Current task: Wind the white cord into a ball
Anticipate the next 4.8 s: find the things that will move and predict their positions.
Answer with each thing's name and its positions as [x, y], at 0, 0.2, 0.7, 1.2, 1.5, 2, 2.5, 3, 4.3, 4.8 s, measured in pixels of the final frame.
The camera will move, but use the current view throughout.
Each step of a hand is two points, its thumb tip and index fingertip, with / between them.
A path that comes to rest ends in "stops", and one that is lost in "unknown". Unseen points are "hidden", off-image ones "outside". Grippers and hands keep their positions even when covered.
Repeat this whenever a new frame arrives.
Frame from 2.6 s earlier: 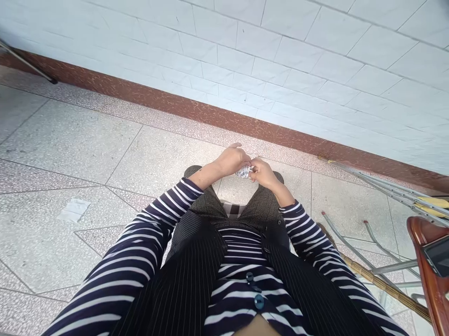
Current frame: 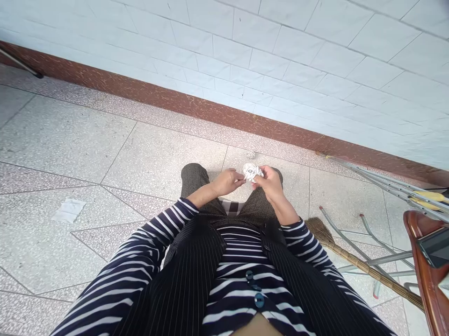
white cord ball: [251, 172] [250, 170] [244, 189] [253, 176] [242, 192] [254, 167] [246, 184] [258, 168] [264, 167] [244, 192]
left hand: [244, 181]/[241, 186] [243, 184]/[239, 188] [243, 181]/[242, 184] [244, 189]/[241, 194] [243, 182]/[241, 186] [243, 184]/[238, 190] [245, 177]/[244, 182] [241, 188]/[236, 195] [246, 185]/[242, 190] [242, 180]/[240, 186]
right hand: [251, 174]/[256, 171] [251, 174]/[254, 171] [244, 192]/[246, 189] [252, 180]/[256, 178] [243, 195]/[244, 191] [255, 173]/[257, 168] [245, 189]/[248, 181] [258, 170]/[260, 166] [262, 173]/[268, 168] [248, 197]/[249, 188]

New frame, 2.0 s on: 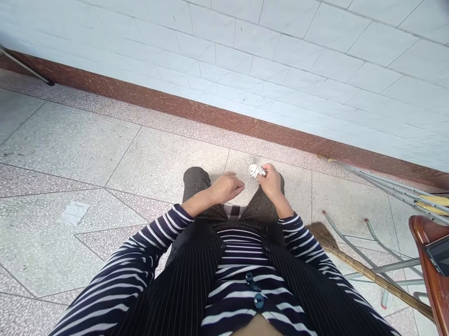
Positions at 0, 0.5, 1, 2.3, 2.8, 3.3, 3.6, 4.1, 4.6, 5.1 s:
white cord ball: [255, 171] [247, 187] [259, 172] [265, 170] [245, 195] [251, 184] [243, 192] [255, 170] [251, 175] [264, 158]
left hand: [244, 188]/[239, 194] [246, 180]/[245, 185] [242, 192]/[237, 198] [247, 188]/[243, 193] [243, 184]/[241, 189] [244, 190]/[239, 194] [243, 181]/[242, 186] [240, 173]/[236, 179] [245, 173]/[241, 178] [246, 161]/[244, 166]
right hand: [256, 176]/[258, 172] [245, 193]/[249, 184] [258, 174]/[261, 170] [263, 177]/[269, 171] [249, 200]/[250, 192] [252, 188]/[255, 182] [246, 196]/[246, 190] [256, 172]/[255, 162] [250, 178]/[249, 171] [262, 162]/[264, 154]

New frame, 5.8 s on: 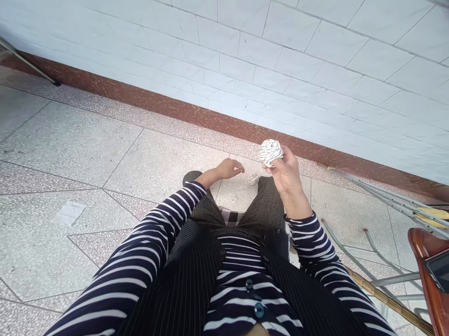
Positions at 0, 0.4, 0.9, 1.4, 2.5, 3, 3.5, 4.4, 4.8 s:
white cord ball: [271, 153] [262, 152] [284, 145] [269, 152] [265, 162] [248, 182] [252, 179] [287, 164] [271, 169]
left hand: [242, 171]/[243, 173] [263, 160]/[263, 156] [237, 179]/[237, 181] [265, 168]/[265, 174] [250, 190]/[243, 196] [243, 174]/[242, 181] [244, 188]/[242, 193] [240, 181]/[237, 187] [238, 171]/[241, 160]
right hand: [268, 156]/[272, 148] [260, 155]/[263, 146] [283, 148]/[286, 144] [264, 158]/[273, 150] [264, 167]/[268, 157] [247, 191]/[249, 175] [251, 183]/[253, 174] [283, 170]/[286, 158] [267, 177]/[271, 161]

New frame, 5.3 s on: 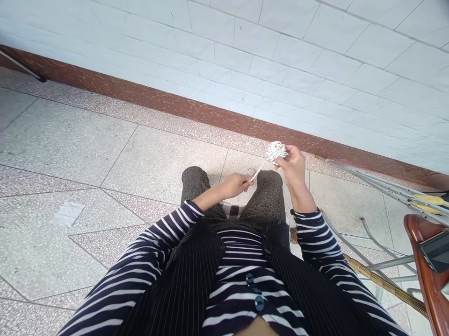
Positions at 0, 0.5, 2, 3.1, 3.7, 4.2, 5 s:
white cord ball: [276, 152] [248, 181] [282, 160] [309, 148] [280, 143] [244, 180] [247, 177]
left hand: [254, 183]/[251, 190] [247, 168]/[245, 173] [235, 157]/[238, 160] [215, 158]/[218, 154] [260, 175]/[257, 181] [242, 164]/[241, 170] [243, 172]/[243, 176]
right hand: [272, 158]/[277, 149] [249, 189]/[250, 176] [281, 164]/[282, 157] [308, 151]/[311, 141] [278, 147]/[281, 136] [247, 185]/[244, 173] [251, 181]/[247, 172]

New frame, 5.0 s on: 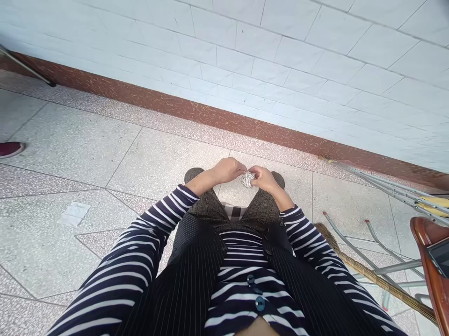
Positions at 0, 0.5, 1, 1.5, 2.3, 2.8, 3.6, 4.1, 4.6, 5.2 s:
white cord ball: [248, 178] [264, 151] [255, 157] [245, 183] [270, 156] [251, 181] [249, 194] [258, 188] [275, 183] [260, 182]
left hand: [244, 173]/[245, 177] [249, 156]/[247, 162] [247, 169]/[242, 175] [245, 171]/[243, 176] [249, 181]/[243, 186] [248, 170]/[245, 175] [247, 181]/[247, 185] [248, 171]/[249, 170] [227, 165]/[228, 170] [254, 178]/[258, 180]
right hand: [252, 182]/[248, 173] [263, 158]/[263, 140] [254, 163]/[256, 153] [245, 187]/[247, 175] [262, 162]/[272, 154] [254, 188]/[253, 174] [252, 199]/[248, 186] [261, 194]/[255, 179] [274, 188]/[269, 173] [261, 187]/[259, 176]

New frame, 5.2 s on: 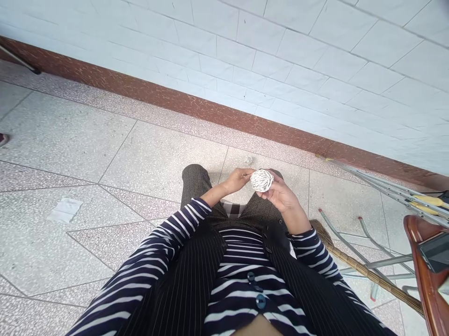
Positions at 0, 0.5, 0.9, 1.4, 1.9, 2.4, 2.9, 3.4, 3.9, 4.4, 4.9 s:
white cord ball: [262, 180] [275, 171] [284, 165] [279, 164] [263, 167] [280, 153] [251, 183] [268, 171] [260, 173] [264, 175] [258, 179]
left hand: [255, 175]/[259, 178] [250, 179]/[252, 184] [242, 172]/[247, 165] [259, 185]/[255, 192] [244, 191]/[237, 196] [247, 186]/[238, 193] [246, 175]/[245, 180] [244, 179]/[239, 187] [248, 181]/[243, 186] [246, 179]/[241, 186] [248, 181]/[245, 186]
right hand: [264, 185]/[261, 174] [279, 174]/[278, 166] [285, 171]/[285, 159] [277, 168]/[282, 160] [259, 169]/[266, 164] [273, 158]/[282, 152] [253, 190]/[252, 176] [270, 179]/[272, 162] [256, 179]/[258, 167] [266, 177]/[266, 170] [256, 185]/[257, 174]

